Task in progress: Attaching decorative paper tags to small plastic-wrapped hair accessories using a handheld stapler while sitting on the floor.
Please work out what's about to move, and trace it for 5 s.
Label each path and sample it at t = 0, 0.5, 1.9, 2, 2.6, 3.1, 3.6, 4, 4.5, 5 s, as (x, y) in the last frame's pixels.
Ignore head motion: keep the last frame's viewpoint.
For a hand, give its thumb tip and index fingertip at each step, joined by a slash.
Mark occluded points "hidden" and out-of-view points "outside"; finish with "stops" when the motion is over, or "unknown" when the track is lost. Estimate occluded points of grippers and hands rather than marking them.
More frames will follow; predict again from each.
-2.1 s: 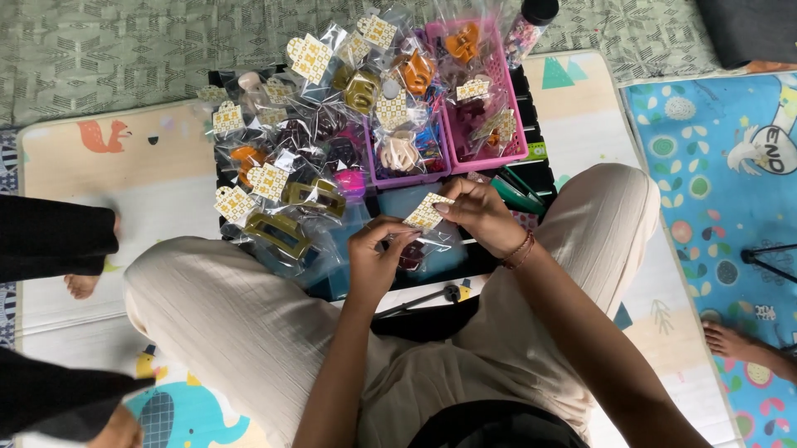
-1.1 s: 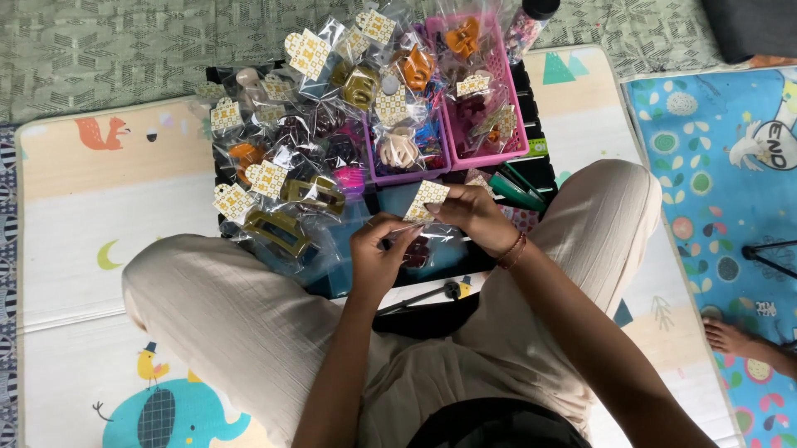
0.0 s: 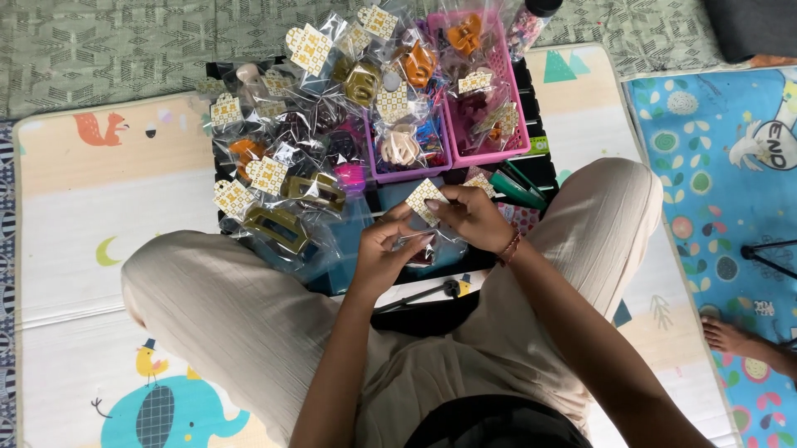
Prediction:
gold-patterned paper tag: (427, 202) (429, 202) (443, 196) (444, 195) (432, 195) (435, 195) (436, 188) (432, 189) (432, 190) (430, 203)
dark red hair clip in clear plastic bag: (426, 250) (426, 248) (430, 250) (429, 250) (427, 248) (425, 244) (424, 243) (428, 245) (428, 246) (442, 259)
left hand: (430, 240)/(425, 239) (428, 239)/(423, 238) (434, 238)/(428, 243) (436, 239)/(429, 246) (430, 233)/(424, 240) (428, 228)/(425, 227) (426, 227)/(424, 227) (429, 227)/(424, 229) (432, 228)/(428, 227) (445, 253)/(437, 255)
right hand: (427, 205)/(437, 222) (429, 202)/(443, 222) (433, 197)/(442, 202) (435, 197)/(444, 203) (430, 196)/(444, 199) (429, 199)/(444, 199) (436, 192)/(446, 190) (433, 195)/(436, 188) (433, 196)/(435, 197) (425, 219)/(436, 189)

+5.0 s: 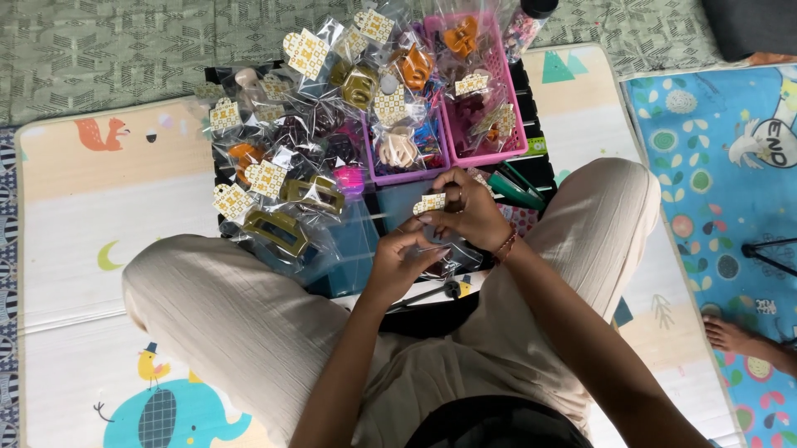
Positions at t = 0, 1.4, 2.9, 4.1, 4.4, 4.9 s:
gold-patterned paper tag: (431, 203) (455, 191) (440, 198) (431, 207) stops
dark red hair clip in clear plastic bag: (442, 259) (420, 238) (425, 229) (425, 240) stops
left hand: (446, 254)/(438, 255) (418, 225)/(417, 221) (405, 222)/(407, 216) (406, 223)/(408, 228) (408, 223)/(408, 221) (412, 222)/(411, 213)
right hand: (426, 219)/(436, 189) (446, 197)/(453, 180) (429, 212)/(434, 196) (418, 221)/(424, 207) (419, 222)/(423, 209) (417, 224)/(421, 202)

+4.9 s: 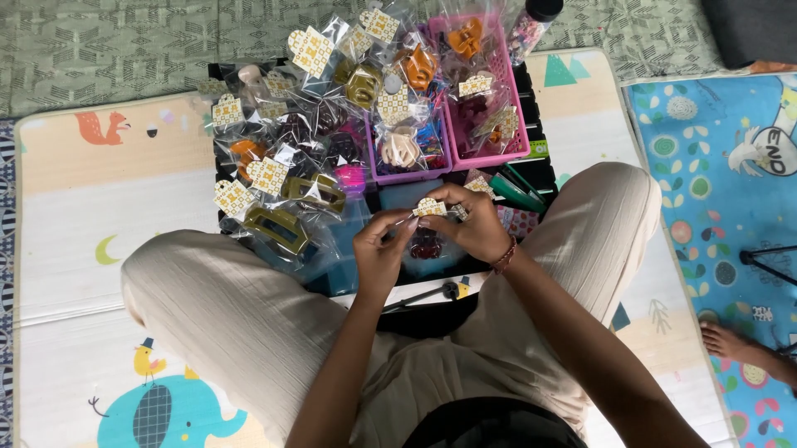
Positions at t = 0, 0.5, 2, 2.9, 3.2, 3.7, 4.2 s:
gold-patterned paper tag: (430, 208) (429, 209) (404, 214) (406, 213) (406, 213) (405, 214) (400, 210)
left hand: (414, 222)/(412, 213) (408, 221)/(412, 215) (396, 218)/(394, 219) (412, 220)/(406, 232) (410, 219)/(406, 229) (407, 218)/(405, 224) (402, 215)/(399, 217)
right hand: (418, 224)/(423, 202) (416, 224)/(423, 204) (418, 220)/(417, 205) (424, 214)/(420, 208) (423, 215)/(419, 207) (421, 220)/(422, 208) (514, 173)/(526, 167)

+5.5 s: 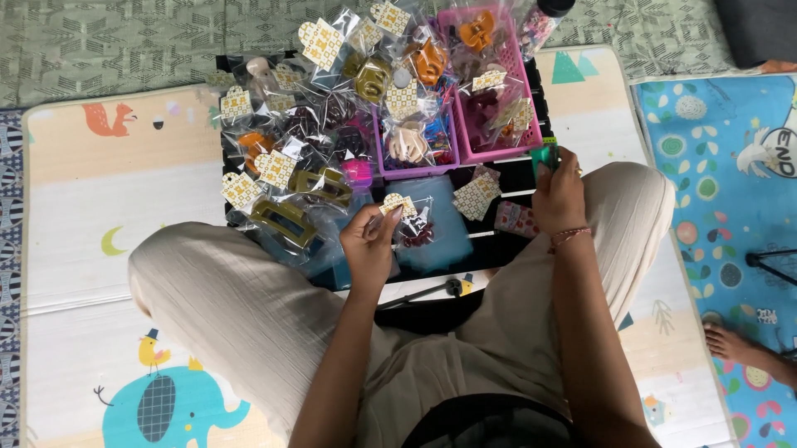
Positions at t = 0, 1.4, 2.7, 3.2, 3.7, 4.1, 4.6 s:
gold-patterned paper tag: (398, 207) (415, 212) (418, 216) (419, 216) (410, 211) stops
dark red hair clip in clear plastic bag: (416, 228) (421, 236) (423, 241) (425, 241) (423, 236) (421, 231) (419, 229)
green stapler: (544, 162) (444, 215) (445, 217) (447, 218) (461, 201) (514, 169) (535, 168)
left hand: (400, 213)/(399, 213) (412, 214)/(414, 215) (413, 215)/(419, 216) (413, 214)/(419, 216) (407, 215)/(409, 217) (409, 212)/(407, 212) (410, 213)/(405, 207)
right hand: (541, 171)/(556, 154) (424, 230)/(427, 202) (423, 232)/(429, 211) (425, 231)/(431, 212) (436, 211)/(444, 181) (498, 165)/(511, 148) (508, 171)/(540, 148)

